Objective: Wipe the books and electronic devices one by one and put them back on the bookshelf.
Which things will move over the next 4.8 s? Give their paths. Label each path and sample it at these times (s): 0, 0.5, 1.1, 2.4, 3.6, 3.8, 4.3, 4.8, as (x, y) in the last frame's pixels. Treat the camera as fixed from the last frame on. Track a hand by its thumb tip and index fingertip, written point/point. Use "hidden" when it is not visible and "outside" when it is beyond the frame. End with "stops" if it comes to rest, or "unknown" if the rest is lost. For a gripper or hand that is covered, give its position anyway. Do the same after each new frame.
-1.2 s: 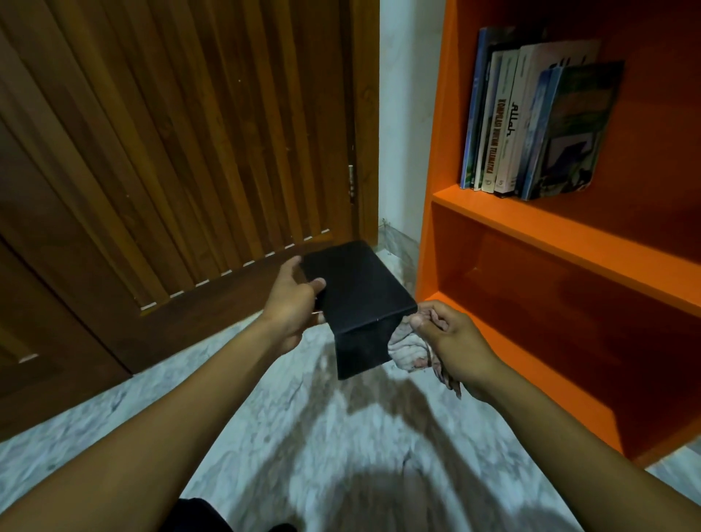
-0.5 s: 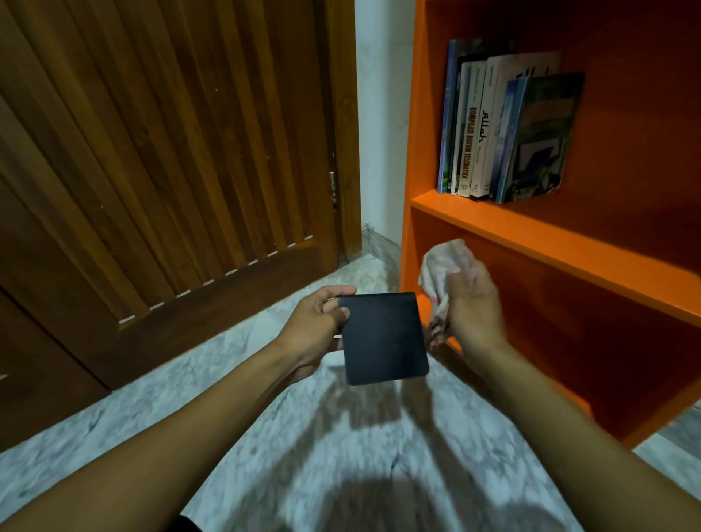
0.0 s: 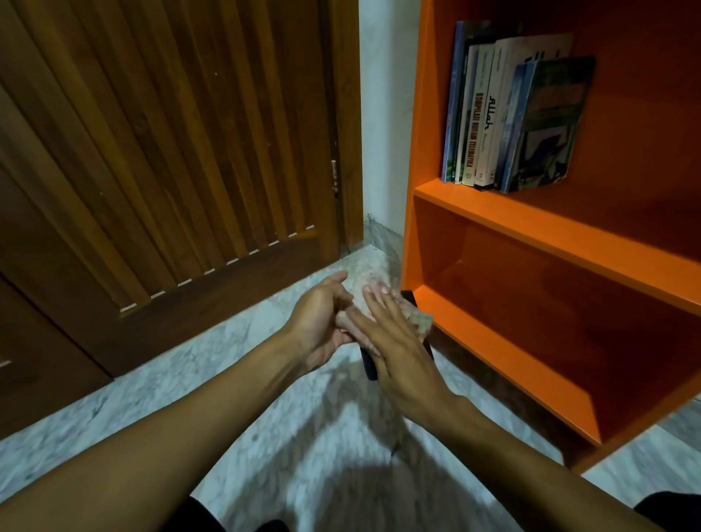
black metal bookend: (372, 362) (339, 311) (340, 310) (371, 319) (607, 185) (603, 185) (600, 192) (566, 174)
pink checkered cloth: (389, 307) (388, 348) (368, 316) (407, 465) hidden hidden hidden hidden
left hand: (352, 301)/(355, 274) (306, 286)/(315, 268) (309, 288)/(319, 269) (344, 280)/(356, 271) (470, 214)/(529, 161) (476, 163)/(469, 104) (539, 117)/(462, 95) (551, 108)/(459, 103)
right hand: (374, 342)/(348, 299) (401, 323)/(381, 309) (388, 350)/(358, 318) (411, 423)/(414, 432) (641, 121)/(662, 93) (645, 137)/(654, 146) (628, 164)/(656, 156) (582, 162)/(629, 121)

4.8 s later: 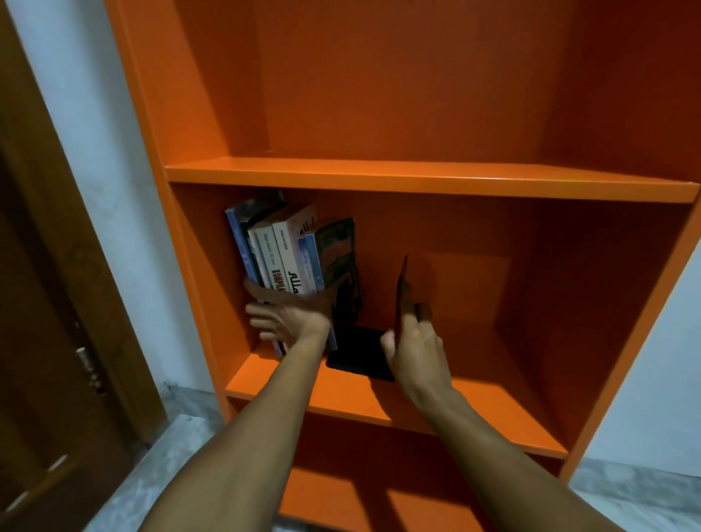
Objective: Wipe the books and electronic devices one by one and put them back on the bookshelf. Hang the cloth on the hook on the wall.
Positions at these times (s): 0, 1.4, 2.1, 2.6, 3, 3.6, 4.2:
black metal bookend: (381, 340) (335, 292) (329, 319) stops
left hand: (341, 276)/(247, 281) (291, 338)/(270, 281) outside/(264, 530) outside outside (442, 219)/(435, 191) unknown
right hand: (390, 329)/(408, 286) (332, 329)/(338, 307) outside outside outside (585, 164)/(527, 181) unknown

